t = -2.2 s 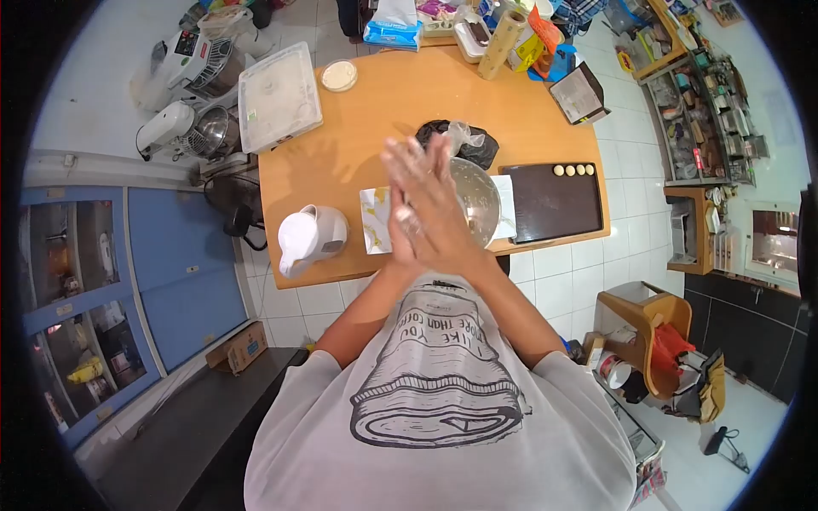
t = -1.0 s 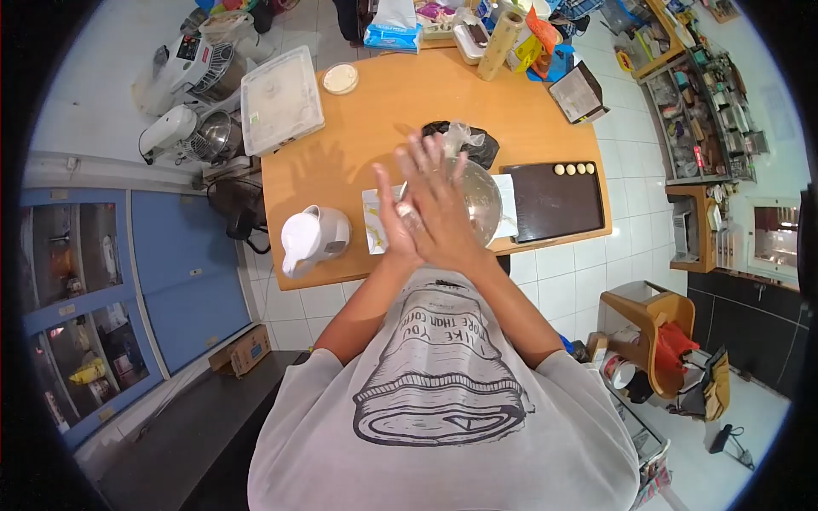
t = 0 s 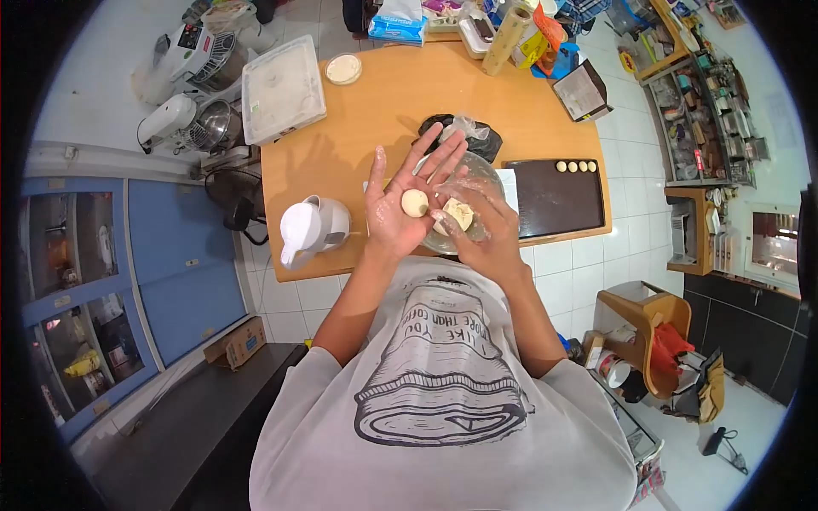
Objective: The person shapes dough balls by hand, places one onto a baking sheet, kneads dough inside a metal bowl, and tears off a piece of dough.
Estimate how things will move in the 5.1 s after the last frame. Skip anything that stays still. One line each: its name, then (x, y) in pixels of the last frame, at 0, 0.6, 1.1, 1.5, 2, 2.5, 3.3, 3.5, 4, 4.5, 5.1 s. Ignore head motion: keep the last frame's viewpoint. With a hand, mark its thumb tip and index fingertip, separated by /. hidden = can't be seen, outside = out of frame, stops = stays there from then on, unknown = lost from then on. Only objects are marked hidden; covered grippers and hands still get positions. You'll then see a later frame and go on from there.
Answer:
small pale dough ball: (414, 203) (417, 211) (419, 208) (416, 207) (405, 207) (412, 214) (422, 207) (426, 206) (431, 206) (427, 210) (433, 226)
left hand: (374, 146)/(440, 126) (369, 164)/(441, 132) (374, 161)/(443, 132) (374, 158)/(434, 136) (366, 155)/(426, 138) (388, 156)/(441, 157) (397, 155)/(439, 155) (393, 157)/(436, 152) (389, 170)/(435, 152) (402, 161)/(448, 167) (414, 175)/(457, 182)
right hand: (440, 218)/(444, 190) (433, 216)/(431, 196) (433, 214)/(433, 199) (429, 214)/(429, 200) (422, 238)/(414, 215) (426, 218)/(416, 202) (438, 214)/(433, 196) (439, 212)/(433, 196) (448, 215)/(443, 198) (450, 221)/(439, 201) (450, 229)/(438, 212)

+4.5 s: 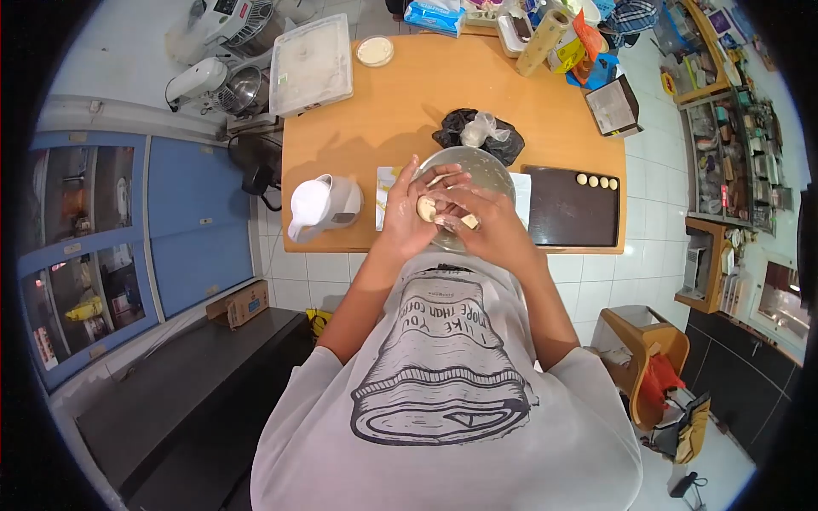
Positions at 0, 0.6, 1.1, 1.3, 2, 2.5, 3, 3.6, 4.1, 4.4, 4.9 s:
small pale dough ball: (427, 208) (431, 225) (442, 233) (445, 244) (457, 238) (458, 235) (460, 236) (457, 226) (454, 222) (454, 226) (451, 228)
left hand: (410, 157)/(455, 167) (420, 171)/(462, 185) (421, 182)/(466, 185) (434, 190)/(476, 199) (435, 190)/(481, 190) (437, 181)/(485, 186) (450, 181)/(486, 192) (426, 175)/(477, 173) (412, 174)/(465, 167) (414, 185)/(463, 171) (407, 196)/(454, 173)
right hand: (447, 223)/(439, 202) (449, 230)/(438, 212) (456, 242)/(453, 226) (463, 256)/(456, 239) (472, 247)/(469, 228) (477, 242)/(469, 222) (476, 240)/(468, 225) (477, 236)/(467, 217) (471, 237)/(466, 215) (472, 232)/(469, 215) (465, 230)/(464, 213)

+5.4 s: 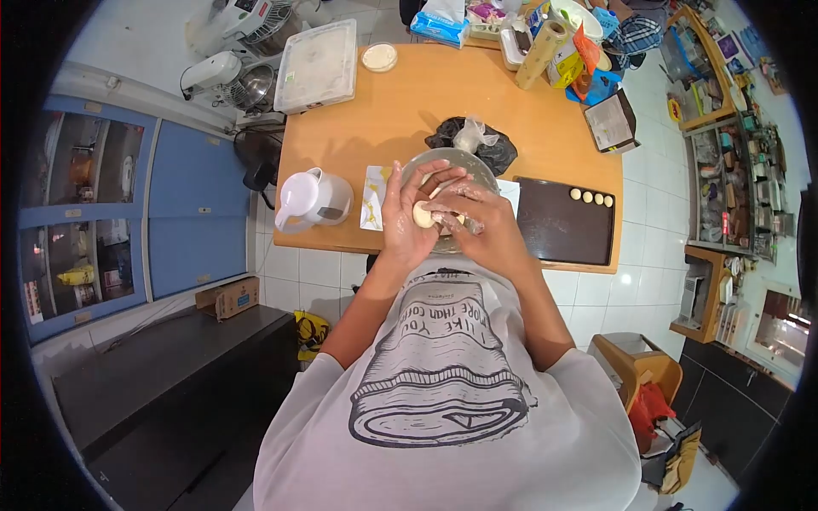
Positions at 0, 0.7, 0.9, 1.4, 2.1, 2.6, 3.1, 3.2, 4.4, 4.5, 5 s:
small pale dough ball: (423, 213) (433, 220) (433, 224) (439, 227) (425, 216) (421, 212) (413, 206) (414, 207) (413, 220) stops
left hand: (392, 163)/(446, 164) (420, 165)/(462, 179) (424, 168)/(468, 184) (429, 170)/(470, 185) (389, 164)/(446, 161) (383, 162)/(438, 159) (380, 161)/(432, 153) (380, 161)/(433, 153) (353, 169)/(432, 132) (352, 170)/(434, 134) (362, 170)/(434, 140)
right hand: (445, 223)/(436, 203) (452, 229)/(445, 212) (456, 234)/(444, 215) (456, 235)/(447, 212) (444, 222)/(438, 200) (438, 235)/(429, 207) (432, 237)/(424, 210) (432, 239)/(424, 212) (434, 230)/(436, 208) stops

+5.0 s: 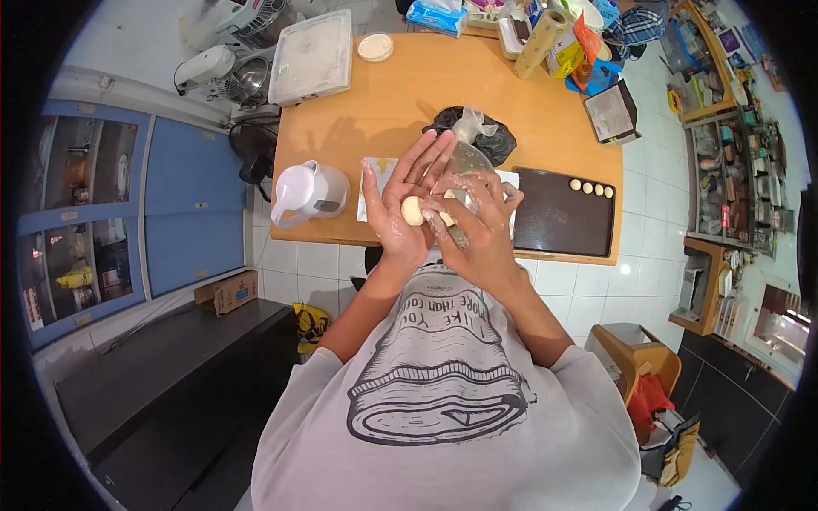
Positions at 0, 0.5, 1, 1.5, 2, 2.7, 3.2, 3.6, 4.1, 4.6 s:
small pale dough ball: (413, 211) (413, 208) (432, 221) (424, 210) (424, 204) hidden hidden hidden hidden hidden
left hand: (357, 164)/(432, 132) (364, 161)/(439, 134) (419, 167)/(464, 171) (403, 156)/(457, 152) (384, 157)/(439, 139) (377, 154)/(439, 122) (375, 161)/(424, 128) (365, 174)/(418, 119) (408, 172)/(437, 132) (397, 173)/(444, 137)
right hand: (432, 222)/(433, 203) (432, 219)/(428, 199) (454, 222)/(442, 209) (447, 221)/(435, 202) (434, 224)/(435, 192) (417, 175)/(443, 123) (398, 200)/(396, 134) (408, 184)/(402, 124) (415, 196)/(405, 144) (408, 210)/(395, 162)

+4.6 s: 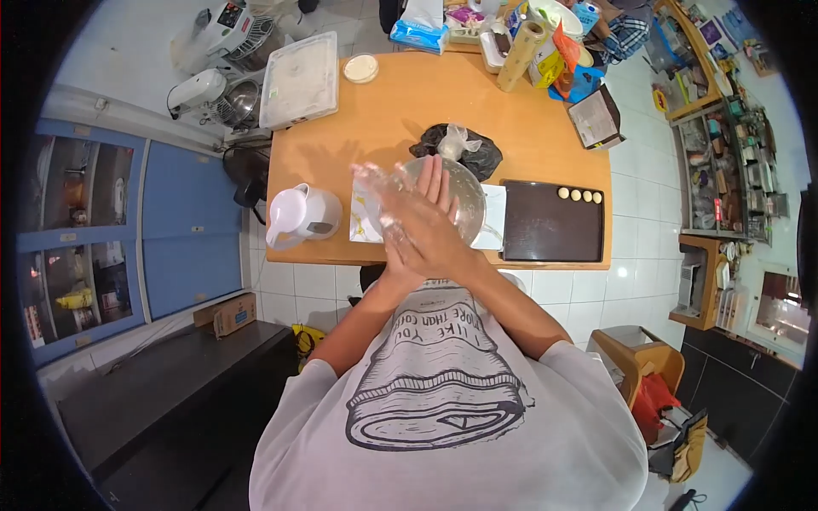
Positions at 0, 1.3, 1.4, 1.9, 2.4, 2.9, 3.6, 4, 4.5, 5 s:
left hand: (382, 194)/(425, 157) (368, 190)/(417, 154) (364, 181)/(412, 148) (372, 177)/(417, 151) (372, 182)/(423, 154) (366, 174)/(414, 143) (377, 170)/(433, 153) (364, 162)/(424, 144) (348, 160)/(405, 135) (365, 194)/(410, 147)
right hand: (395, 229)/(379, 184) (392, 220)/(373, 181) (396, 210)/(378, 169) (399, 202)/(389, 159) (394, 215)/(379, 173) (399, 203)/(385, 163) (396, 200)/(386, 154) (418, 216)/(414, 188) (422, 217)/(417, 191) (374, 211)/(363, 165)

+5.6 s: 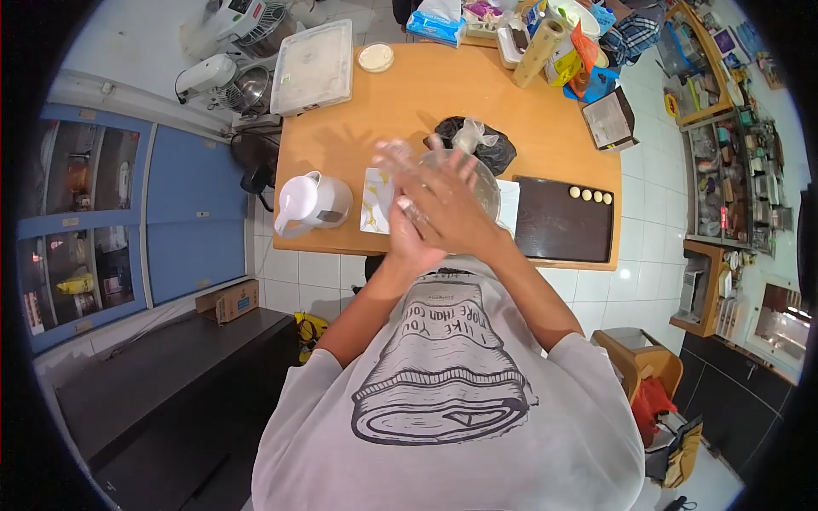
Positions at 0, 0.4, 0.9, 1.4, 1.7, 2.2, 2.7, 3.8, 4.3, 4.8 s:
small pale dough ball: hidden hidden hidden hidden hidden (414, 208) (506, 212) (564, 199) (564, 191) (565, 191)
left hand: (375, 173)/(434, 138) (391, 160)/(448, 133) (385, 161)/(439, 132) (369, 184)/(412, 150) (362, 163)/(418, 143) (385, 156)/(441, 144) (487, 174)/(508, 174) (561, 199)/(560, 191) (563, 196)/(561, 185) (562, 199)/(564, 183)
right hand: (401, 210)/(381, 163) (409, 195)/(411, 135) (418, 163)/(440, 116) (373, 214)/(363, 164) (366, 206)/(360, 150) (418, 233)/(425, 198) (502, 224)/(511, 201) (569, 206)/(564, 199) (569, 198)/(565, 192) (568, 198)/(565, 192)

